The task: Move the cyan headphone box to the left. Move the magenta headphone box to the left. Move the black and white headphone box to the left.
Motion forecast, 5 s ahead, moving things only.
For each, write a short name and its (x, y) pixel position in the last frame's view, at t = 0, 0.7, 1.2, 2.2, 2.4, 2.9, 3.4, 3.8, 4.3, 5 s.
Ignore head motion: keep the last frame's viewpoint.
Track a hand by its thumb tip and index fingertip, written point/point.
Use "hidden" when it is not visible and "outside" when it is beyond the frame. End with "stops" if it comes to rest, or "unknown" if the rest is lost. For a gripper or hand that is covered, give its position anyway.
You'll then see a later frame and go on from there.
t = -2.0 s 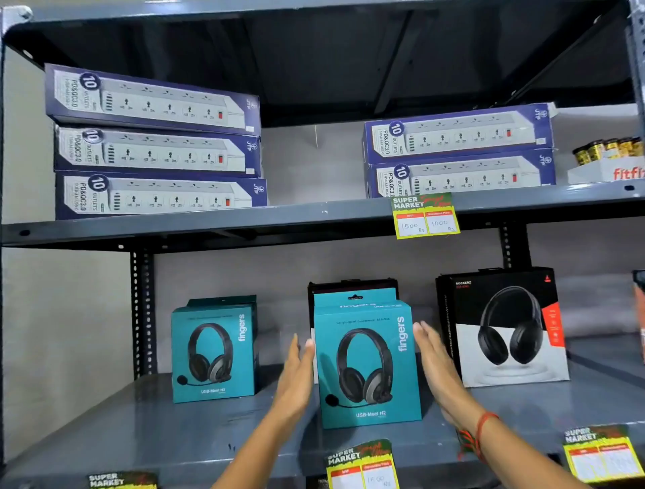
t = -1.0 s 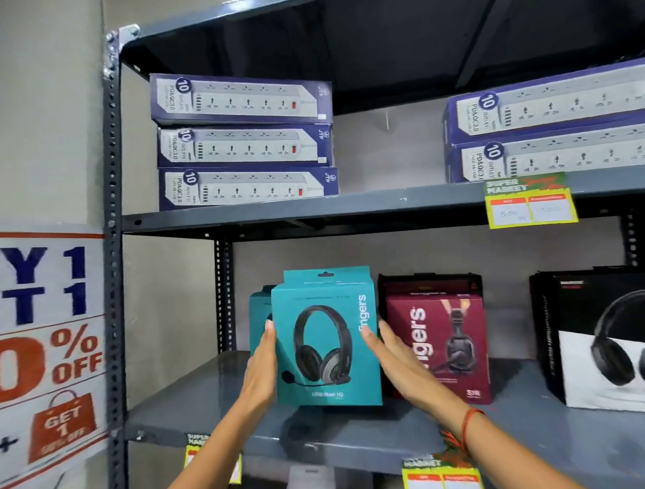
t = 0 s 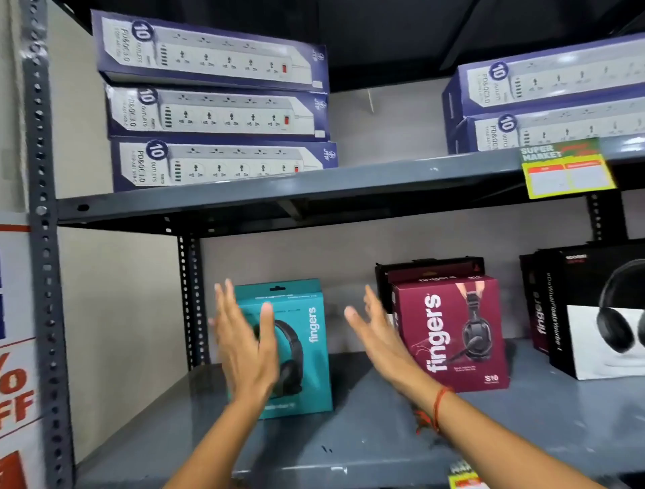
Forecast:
magenta headphone box: (450, 335) (446, 337) (417, 339) (306, 367) stops
black and white headphone box: (603, 313) (603, 313) (603, 313) (603, 313) (603, 313) (603, 313) (624, 316) (591, 320) (481, 317) (523, 314)
left hand: (264, 302)/(224, 280) (404, 309)/(421, 312) (378, 288)/(394, 321) (400, 286)/(365, 250) (506, 260)/(474, 238) (571, 292)/(539, 287) (581, 278)/(589, 314) (524, 280)/(529, 320) (410, 291)/(396, 301) (433, 265)/(390, 247)
right hand: (345, 308)/(367, 280) (506, 304)/(490, 300) (494, 279)/(479, 308) (459, 295)/(457, 275) (579, 274)/(577, 255) outside outside outside (533, 299)/(524, 294) (519, 268)/(521, 238)

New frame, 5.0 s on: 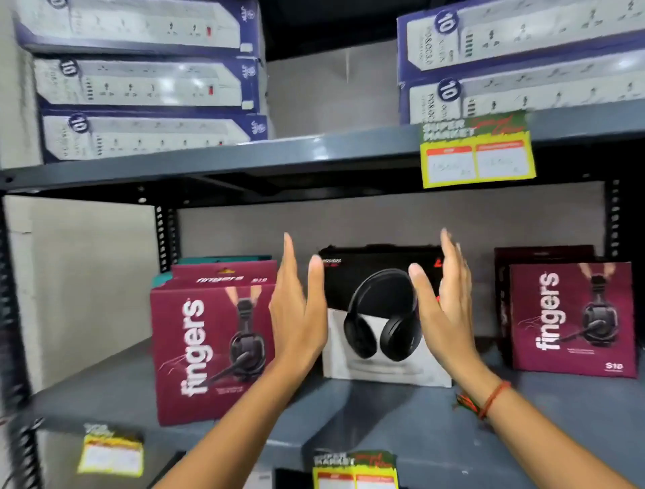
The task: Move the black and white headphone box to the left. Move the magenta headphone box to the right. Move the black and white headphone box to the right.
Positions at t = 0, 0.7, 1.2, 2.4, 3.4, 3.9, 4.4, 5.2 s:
magenta headphone box: (216, 350) (224, 347) (327, 311) (604, 338) (618, 345) (629, 344) stops
left hand: (314, 255)/(285, 231) (135, 313)/(181, 335) (234, 268)/(282, 282) (618, 369)/(523, 312) outside/(577, 350) (477, 317)/(402, 257) (353, 358)/(326, 322) (361, 372)/(352, 337)
right hand: (415, 265)/(442, 230) (269, 309)/(286, 308) (393, 270)/(381, 268) outside/(635, 322) outside/(639, 348) (540, 335)/(609, 254) (415, 354)/(428, 309) (417, 367)/(421, 336)

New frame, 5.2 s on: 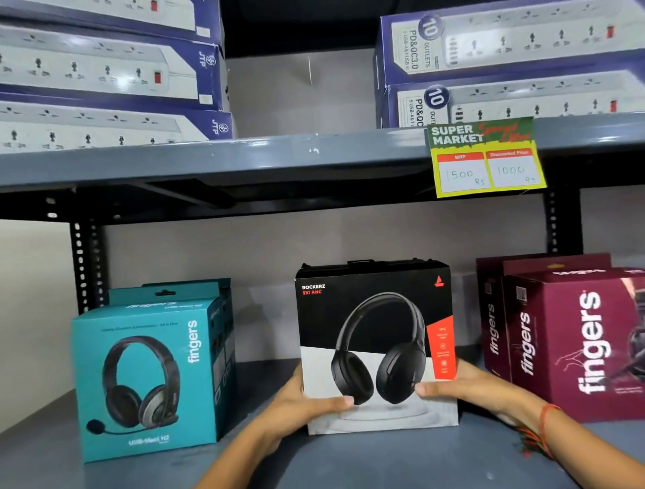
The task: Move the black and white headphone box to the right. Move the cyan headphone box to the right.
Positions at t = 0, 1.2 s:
cyan headphone box: (147, 379) (232, 371)
black and white headphone box: (378, 349) (327, 354)
left hand: (356, 410)/(335, 366) (118, 431)/(140, 382)
right hand: (416, 396)/(409, 357) (157, 409)/(178, 375)

